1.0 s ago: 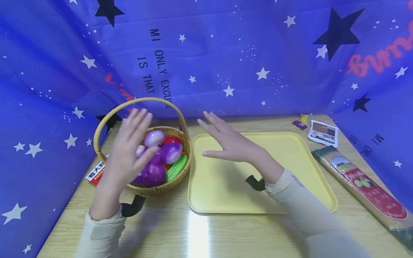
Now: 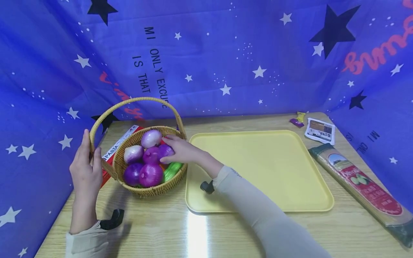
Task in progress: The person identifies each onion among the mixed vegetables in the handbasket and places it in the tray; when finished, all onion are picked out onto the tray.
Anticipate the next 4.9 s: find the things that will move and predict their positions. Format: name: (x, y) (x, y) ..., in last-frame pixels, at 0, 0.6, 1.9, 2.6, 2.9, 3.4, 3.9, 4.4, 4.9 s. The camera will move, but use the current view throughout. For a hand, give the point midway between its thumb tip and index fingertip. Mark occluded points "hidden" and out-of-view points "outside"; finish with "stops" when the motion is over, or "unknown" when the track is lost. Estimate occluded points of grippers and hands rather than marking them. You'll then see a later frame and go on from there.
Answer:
purple onion: (166, 152) (168, 151) (205, 128) (206, 134) (206, 139) (207, 142) stops
right hand: (170, 147) (172, 148) (211, 127) (212, 133) (211, 137) (213, 142) (213, 137) (210, 127) (198, 126)

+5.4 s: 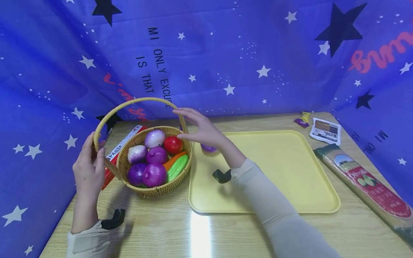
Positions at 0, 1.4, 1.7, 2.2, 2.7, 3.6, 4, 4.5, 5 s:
right hand: (182, 124) (146, 122) (150, 126) (155, 128) (159, 132) stops

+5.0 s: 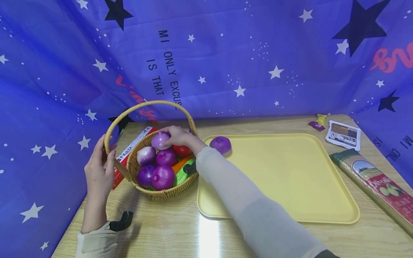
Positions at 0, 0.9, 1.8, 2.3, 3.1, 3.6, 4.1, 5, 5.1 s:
light purple onion: (161, 140) (162, 134) (225, 128) (249, 126) (254, 137) (257, 143) (257, 146) stops
right hand: (169, 136) (170, 132) (233, 129) (256, 127) (261, 136) (264, 142) (264, 145) (271, 135) (271, 134)

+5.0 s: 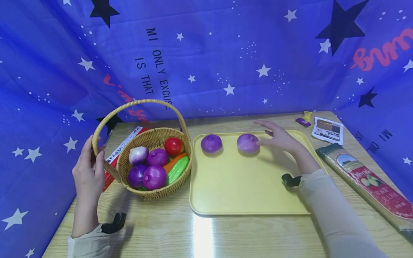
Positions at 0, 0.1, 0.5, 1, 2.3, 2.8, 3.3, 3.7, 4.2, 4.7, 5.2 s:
right hand: (260, 132) (260, 131) (257, 128) (248, 126) (188, 124) (156, 128) (144, 138) (138, 136) (143, 137) (145, 145) (146, 156)

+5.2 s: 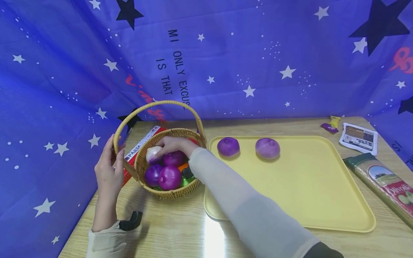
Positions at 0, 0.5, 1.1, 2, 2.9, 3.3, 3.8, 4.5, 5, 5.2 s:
white onion: (154, 154) (154, 152) (156, 142) (172, 139) (232, 129) (256, 126) (286, 124) (310, 132) (312, 143) (311, 146)
right hand: (163, 155) (161, 149) (162, 140) (178, 139) (238, 131) (263, 128) (290, 124) (313, 131) (317, 141) (317, 144)

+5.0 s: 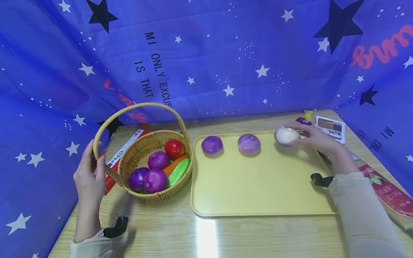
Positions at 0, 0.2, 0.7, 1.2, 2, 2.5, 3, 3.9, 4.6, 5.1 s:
white onion: (287, 136) (287, 139) (288, 143) (287, 144) (283, 144) stops
right hand: (292, 134) (293, 137) (294, 140) (295, 141) (297, 135) (296, 127) (291, 121) (270, 117) (240, 117) (217, 123)

